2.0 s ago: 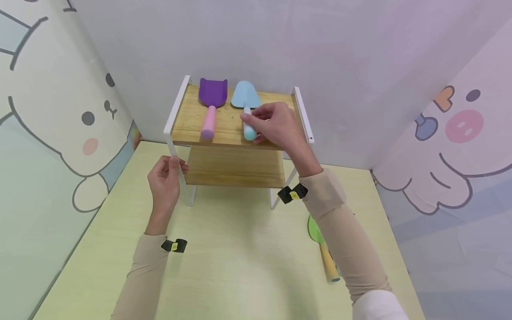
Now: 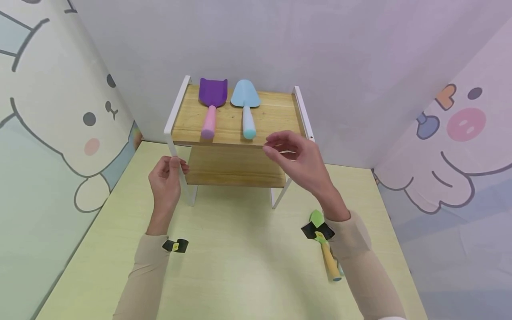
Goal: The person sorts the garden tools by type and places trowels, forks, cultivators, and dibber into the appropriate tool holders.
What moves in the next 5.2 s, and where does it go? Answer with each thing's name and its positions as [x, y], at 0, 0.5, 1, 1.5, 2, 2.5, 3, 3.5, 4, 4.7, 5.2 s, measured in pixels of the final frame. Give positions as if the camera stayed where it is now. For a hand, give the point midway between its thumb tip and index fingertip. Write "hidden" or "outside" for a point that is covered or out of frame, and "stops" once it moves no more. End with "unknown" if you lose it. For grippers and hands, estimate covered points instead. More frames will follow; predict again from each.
right hand: [267, 146] [272, 162] [278, 174] [281, 186] [286, 196] [291, 205] [299, 214] [305, 222] [308, 229] [317, 241] [325, 249]

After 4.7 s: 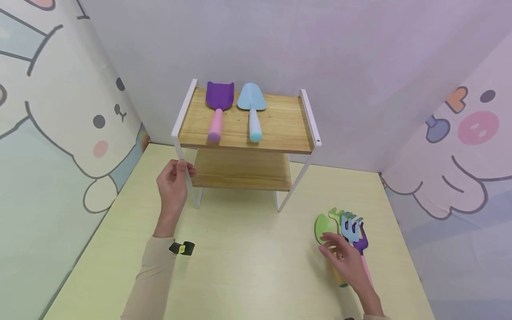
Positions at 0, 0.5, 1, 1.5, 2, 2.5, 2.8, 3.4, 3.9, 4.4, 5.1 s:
green trowel with yellow handle: [329, 245] [329, 245] [329, 245] [332, 248] [331, 249] [329, 252] [329, 251] [327, 252] [327, 247] [328, 240] [329, 234]
right hand: [324, 245] [332, 254] [337, 262] [337, 268] [336, 268] [333, 270] [332, 269] [332, 267] [332, 264] [332, 259] [333, 254]

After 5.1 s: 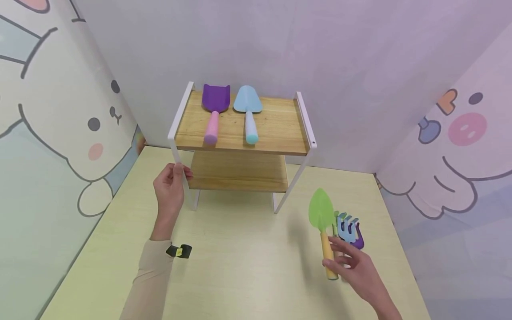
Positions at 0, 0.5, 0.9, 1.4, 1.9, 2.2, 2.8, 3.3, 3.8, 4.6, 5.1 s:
green trowel with yellow handle: [324, 233] [323, 228] [322, 223] [317, 216] [311, 207] [308, 198] [302, 179] [295, 164] [291, 150] [291, 139] [290, 138]
right hand: [329, 254] [329, 251] [329, 247] [324, 240] [319, 231] [316, 224] [308, 205] [301, 188] [296, 173] [293, 155] [291, 148]

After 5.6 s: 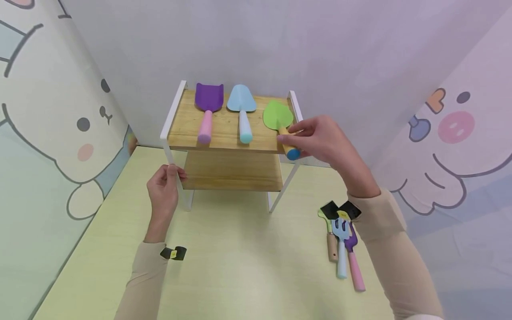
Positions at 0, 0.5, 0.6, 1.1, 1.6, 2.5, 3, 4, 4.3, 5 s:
green trowel with yellow handle: [282, 129] [278, 122] [277, 121] [274, 118] stops
right hand: [283, 137] [278, 129] [278, 128] [274, 126] [274, 121] [289, 128] [293, 142] [297, 174] [299, 181] [305, 194]

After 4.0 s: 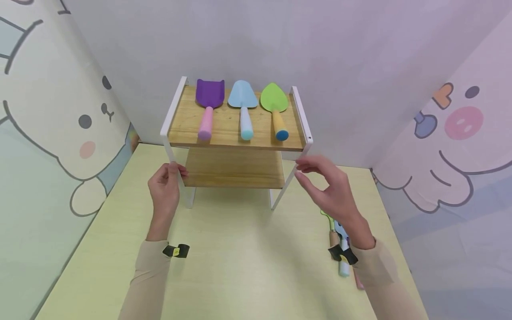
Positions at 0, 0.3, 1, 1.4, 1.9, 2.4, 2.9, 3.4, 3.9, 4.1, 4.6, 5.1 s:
green rake with wooden handle: [333, 232] [333, 232] [333, 232] [333, 232] [333, 232] [333, 232] [333, 232] [333, 232] [333, 232] [326, 228] [322, 227] [327, 226]
right hand: [299, 171] [301, 179] [307, 192] [314, 201] [322, 210] [327, 220] [333, 229] [336, 237] [338, 240] [337, 241] stops

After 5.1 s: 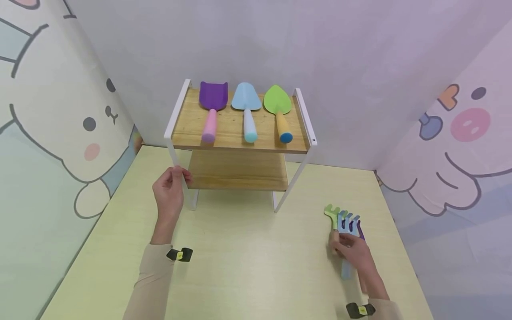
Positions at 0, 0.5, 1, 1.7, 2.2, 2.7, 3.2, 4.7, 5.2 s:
green rake with wooden handle: [334, 231] [334, 232] [327, 232] [320, 232] [315, 232] [312, 233] [304, 232] [272, 203] [264, 189]
right hand: [338, 242] [337, 241] [330, 243] [321, 247] [317, 248] [313, 248] [306, 246] [271, 219] [262, 205]

